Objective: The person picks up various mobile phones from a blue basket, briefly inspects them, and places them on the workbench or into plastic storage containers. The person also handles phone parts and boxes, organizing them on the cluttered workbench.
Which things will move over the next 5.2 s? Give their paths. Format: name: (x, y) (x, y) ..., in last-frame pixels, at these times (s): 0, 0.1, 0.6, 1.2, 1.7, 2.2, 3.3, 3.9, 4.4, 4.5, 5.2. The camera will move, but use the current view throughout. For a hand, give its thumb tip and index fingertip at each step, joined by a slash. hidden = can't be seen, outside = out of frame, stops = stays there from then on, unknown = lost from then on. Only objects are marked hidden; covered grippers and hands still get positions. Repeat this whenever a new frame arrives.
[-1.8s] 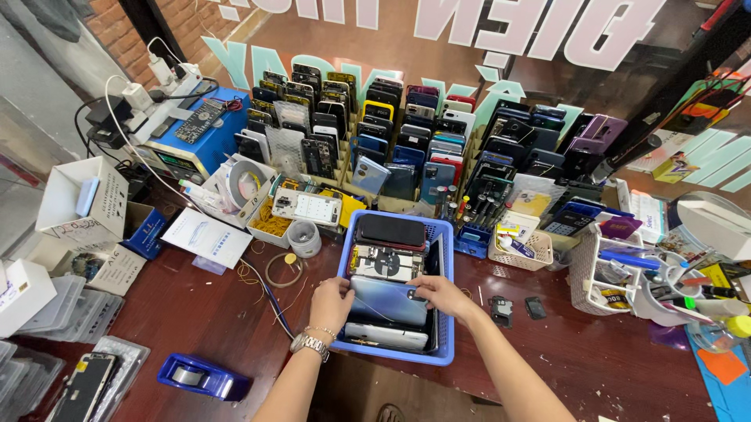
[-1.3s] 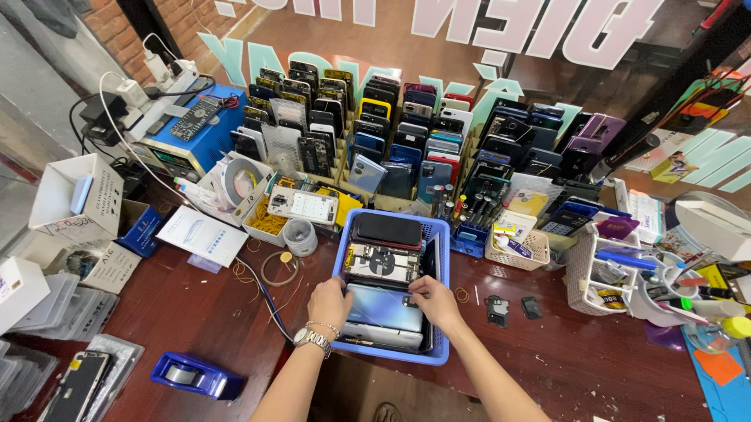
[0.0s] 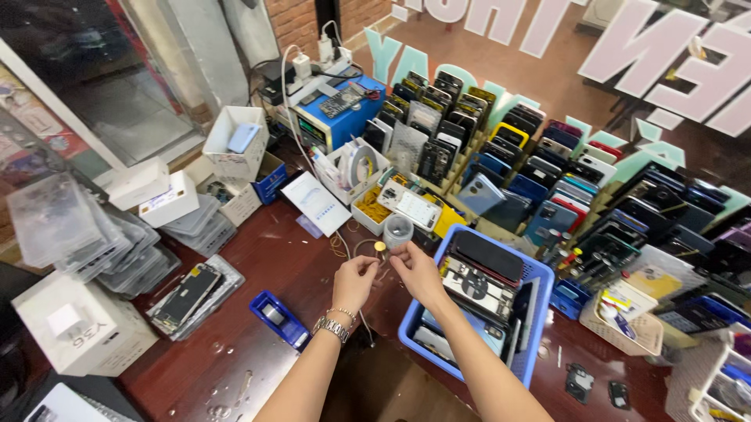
phone screen assembly with yellow sticker: (188, 298) (188, 298) (188, 298) (202, 283) (206, 289) (198, 287) (221, 298) (211, 286) (313, 263) (341, 264) (480, 315)
bubble wrap screen packet: (204, 300) (204, 300) (204, 300) (224, 284) (225, 293) (223, 294) (233, 299) (216, 286) (312, 267) (338, 269) (470, 318)
left hand: (376, 264)/(379, 262) (353, 262)/(356, 261) (234, 273)/(211, 259) (213, 300)/(175, 263) (216, 305)/(175, 280) (206, 302)/(174, 287) (204, 285)/(184, 291) (179, 273)/(202, 278) (288, 250)/(302, 257) (312, 247)/(330, 258) (439, 286)/(442, 289)
right hand: (393, 260)/(395, 254) (371, 258)/(372, 251) (267, 261)/(265, 259) (233, 292)/(238, 290) (237, 296)/(244, 289) (227, 287)/(235, 277) (234, 300)/(253, 297) (216, 288)/(236, 275) (315, 262)/(332, 245) (347, 264)/(359, 246) (501, 327)/(510, 313)

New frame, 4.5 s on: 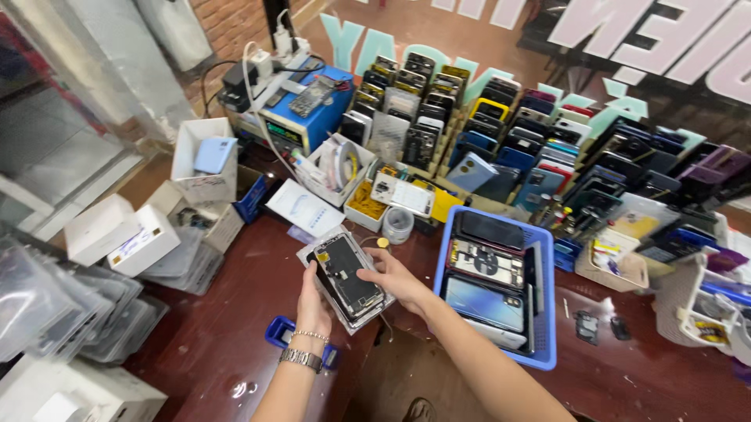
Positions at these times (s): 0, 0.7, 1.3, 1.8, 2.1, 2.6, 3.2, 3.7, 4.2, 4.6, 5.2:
phone screen assembly with yellow sticker: (347, 273) (494, 292) (500, 300) (487, 304) stops
bubble wrap screen packet: (346, 279) (487, 298) (495, 321) (487, 302) stops
bunch of rubber bands: (338, 249) (338, 249) (338, 249) (338, 249) (338, 249) (331, 255) (332, 262) (326, 266) (365, 301) hidden hidden
left hand: (315, 262)/(334, 269) (449, 273)/(449, 275) (464, 290)/(447, 294) (400, 265)/(393, 271) (336, 265)/(329, 261) (330, 262)/(325, 255) (331, 264)/(327, 265) (319, 268)/(317, 267) (363, 306)/(361, 306) (382, 282)/(377, 280) (430, 258)/(429, 260)
right hand: (359, 274)/(363, 252) (520, 301)/(520, 284) (522, 303)/(533, 282) (468, 261)/(476, 238) (379, 275)/(378, 262) (373, 288)/(369, 283) (352, 243)/(353, 239) (344, 235)/(344, 233) (367, 298)/(370, 298) (400, 284)/(403, 277) (544, 278)/(550, 283)

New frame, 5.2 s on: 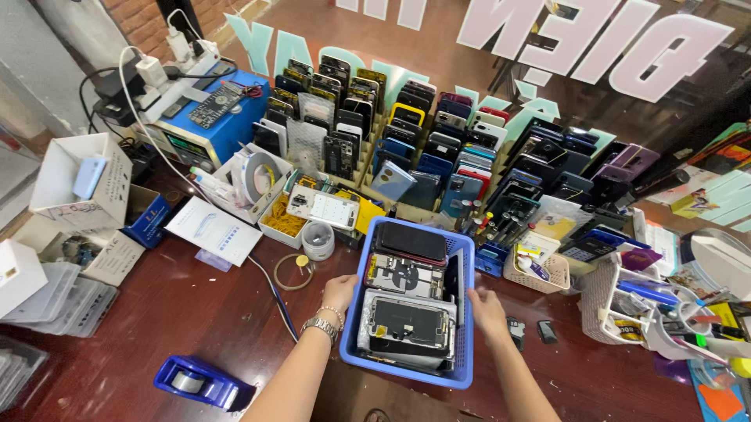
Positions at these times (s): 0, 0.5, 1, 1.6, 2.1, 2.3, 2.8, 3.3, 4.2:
blue plastic basket: (408, 301) (407, 311) (350, 310) (234, 284) (217, 293) (210, 303) (196, 316) (189, 296) (178, 302)
phone screen assembly with yellow sticker: (408, 325) (408, 325) (408, 325) (408, 325) (408, 325) (408, 325) (408, 325) (408, 325) (267, 380)
black phone screen panel: hidden hidden hidden (40, 314) (40, 314) (40, 314) (40, 314) (40, 314) (85, 363)
left hand: (357, 276)/(358, 276) (354, 286)/(359, 279) (274, 300)/(286, 301) (149, 328)/(155, 330) (150, 349)/(160, 339) (143, 364)/(151, 351) (117, 376)/(131, 368) (111, 360)/(119, 357) (214, 354)/(175, 318)
right hand: (471, 287)/(479, 291) (466, 294)/(466, 293) (405, 264)/(402, 266) (263, 220)/(256, 221) (228, 227)/(222, 229) (216, 237)/(208, 238) (212, 252)/(205, 252) (196, 237)/(195, 228) (261, 367)/(269, 316)

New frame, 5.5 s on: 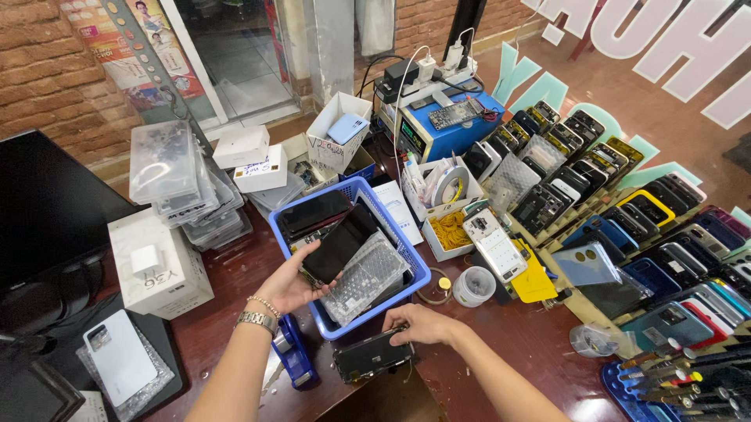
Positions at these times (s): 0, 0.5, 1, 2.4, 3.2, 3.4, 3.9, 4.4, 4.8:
phone screen assembly with yellow sticker: (373, 355) (374, 262) (377, 249) (415, 235) (336, 228) (337, 228) (334, 230) (339, 233) (339, 233)
left hand: (315, 243)/(336, 260) (317, 243)/(328, 252) (351, 265)/(342, 246) (325, 256)/(323, 220) (308, 234)/(307, 229) (308, 233)/(305, 230) (290, 239)/(284, 234) (282, 284)/(276, 279) (298, 272)/(297, 268)
right hand: (396, 344)/(390, 335) (391, 241)/(383, 238) (383, 236)/(378, 233) (442, 219)/(435, 220) (359, 211)/(362, 204) (358, 212)/(361, 205) (347, 207)/(351, 196) (335, 259)/(337, 248) (424, 262)/(425, 249)

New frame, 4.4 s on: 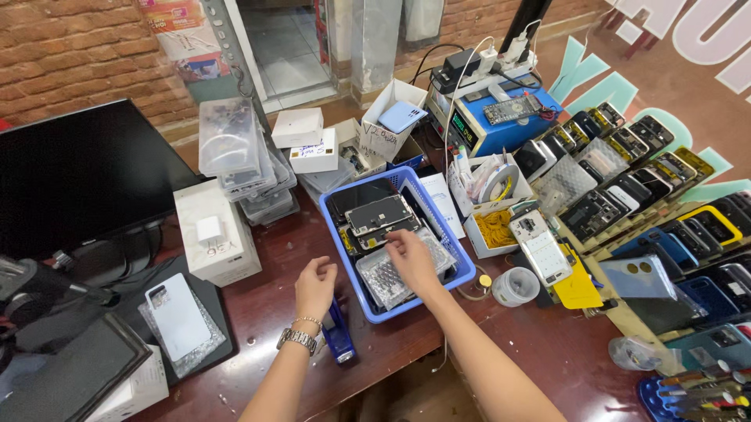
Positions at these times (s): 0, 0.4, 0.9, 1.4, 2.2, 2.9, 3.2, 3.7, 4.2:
blue plastic basket: (395, 244) (395, 243) (407, 250) (413, 245) stops
blue tape dispenser: (336, 332) (336, 332) (336, 332) (336, 332) (330, 334) (506, 382) (528, 343) (501, 318) (504, 313)
left hand: (333, 265)/(326, 260) (345, 256)/(343, 251) (361, 265)/(357, 260) (312, 271)/(299, 260) (313, 319)/(310, 308) (490, 356)/(483, 337) (513, 337)/(510, 330) (488, 311)/(486, 302) (491, 303)/(495, 297)
right hand: (388, 247)/(390, 236) (469, 258)/(470, 245) (483, 264)/(479, 251) (351, 265)/(353, 251) (337, 382)/(349, 341) outside/(532, 396) (523, 372)/(543, 361) (473, 336)/(505, 327) (508, 299)/(527, 278)

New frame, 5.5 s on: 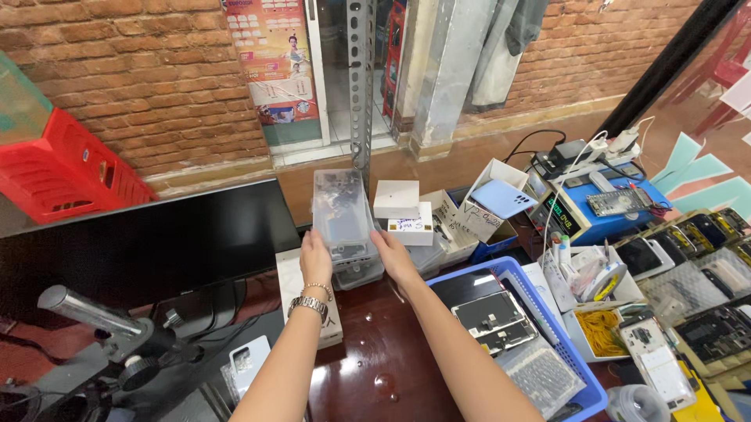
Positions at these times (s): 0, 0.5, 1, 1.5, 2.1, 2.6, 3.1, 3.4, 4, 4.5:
clear plastic box of small parts: (340, 209) (352, 225) (387, 322) (382, 372) (375, 379) (392, 318) (390, 332) (390, 337) (384, 358) (407, 325)
clear plastic box holding a phone: (350, 244) (359, 267) (401, 390) outside outside outside outside outside outside outside
left hand: (312, 228)/(308, 228) (335, 264)/(332, 255) (365, 385)/(362, 365) (363, 407)/(347, 389) (354, 400)/(351, 398) (343, 363)/(353, 345) (371, 387)/(375, 366) (374, 389)/(382, 376) (355, 394)/(352, 384) outside
right hand: (375, 233)/(380, 231) (382, 254)/(380, 251) (414, 377)/(411, 335) outside/(404, 395) (407, 411)/(405, 386) (432, 350)/(419, 347) (435, 369)/(421, 356) (436, 363)/(421, 357) (421, 386)/(409, 370) (442, 352)/(423, 353)

